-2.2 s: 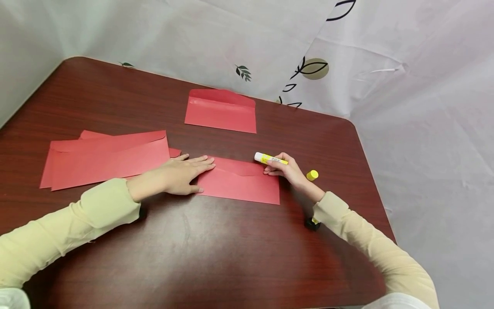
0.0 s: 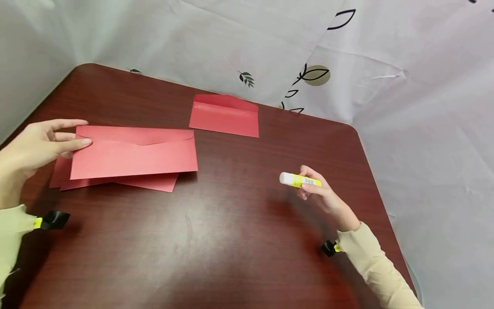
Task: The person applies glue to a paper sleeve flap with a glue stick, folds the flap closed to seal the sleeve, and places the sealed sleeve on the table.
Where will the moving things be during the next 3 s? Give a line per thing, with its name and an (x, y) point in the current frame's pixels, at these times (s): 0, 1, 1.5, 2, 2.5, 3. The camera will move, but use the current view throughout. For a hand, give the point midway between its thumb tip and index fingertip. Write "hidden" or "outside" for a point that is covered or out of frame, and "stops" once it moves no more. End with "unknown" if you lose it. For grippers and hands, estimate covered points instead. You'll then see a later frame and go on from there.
red paper envelope: (134, 152) (147, 163) stops
yellow glue stick: (300, 181) (298, 182) (295, 184) (299, 190) stops
left hand: (84, 131) (81, 138) (154, 98) (191, 100) (196, 111) (196, 110)
right hand: (300, 184) (298, 185) (294, 189) (298, 194) stops

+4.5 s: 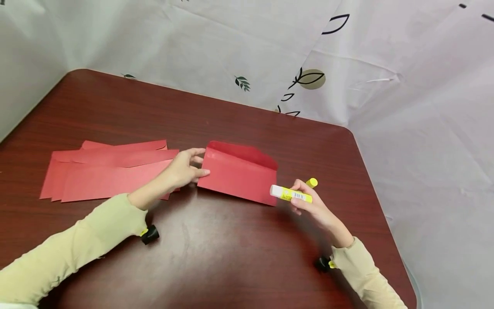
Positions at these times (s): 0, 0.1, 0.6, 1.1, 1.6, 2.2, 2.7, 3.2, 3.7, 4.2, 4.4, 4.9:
red paper envelope: (239, 175) (240, 177) (242, 184) stops
yellow glue stick: (291, 195) (290, 195) (287, 194) (288, 181) (252, 162) (215, 161) (210, 162) (217, 162) (233, 165) (254, 167) (264, 169) (282, 173)
left hand: (202, 159) (202, 165) (201, 178) (200, 178) (230, 209) (228, 211) (229, 213) (230, 215) unknown
right hand: (289, 200) (288, 200) (285, 197) (285, 180) (245, 161) (206, 162) (203, 161) (210, 163) (225, 166) (245, 170) (254, 172) (273, 173)

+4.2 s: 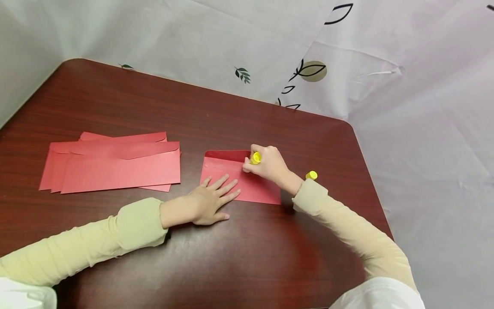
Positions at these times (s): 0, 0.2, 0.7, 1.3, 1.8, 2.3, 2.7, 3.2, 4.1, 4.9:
yellow glue stick: (255, 160) (265, 162) (282, 165) (285, 164) (276, 163) (271, 162) (272, 164) (275, 150) (258, 142) (255, 156)
right hand: (246, 162) (254, 164) (273, 166) (277, 165) (269, 162) (263, 161) (263, 168) (268, 152) (252, 141) (248, 156)

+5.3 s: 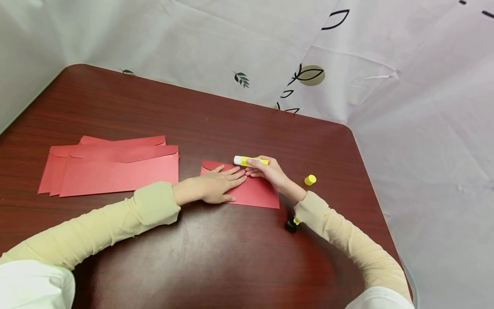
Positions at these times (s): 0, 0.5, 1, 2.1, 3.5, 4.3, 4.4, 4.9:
red paper envelope: (240, 185) (240, 185) (240, 185) (240, 185) (234, 179) (146, 151) (142, 151) (122, 158)
yellow glue stick: (252, 161) (250, 162) (251, 163) (267, 167) (279, 166) (279, 177) stops
right hand: (245, 163) (243, 163) (244, 165) (262, 168) (277, 165) (278, 175) stops

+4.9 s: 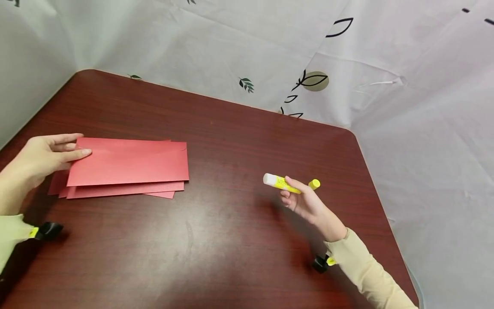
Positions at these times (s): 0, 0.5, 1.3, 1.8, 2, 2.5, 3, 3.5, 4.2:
yellow glue stick: (282, 183) (277, 182) (260, 173) (255, 168) (255, 168) (256, 168) (249, 169) (248, 165) (242, 171)
yellow glue stick cap: (314, 185) (314, 185) (314, 185) (314, 185) (314, 185) (314, 185) (312, 183) (310, 181) (274, 171)
left hand: (76, 140) (93, 140) (255, 172) (250, 170) (251, 169) (252, 169) (249, 169) (251, 169) (248, 171)
right hand: (282, 181) (276, 184) (262, 174) (264, 179) (265, 179) (266, 177) (285, 173) (306, 179) (272, 172)

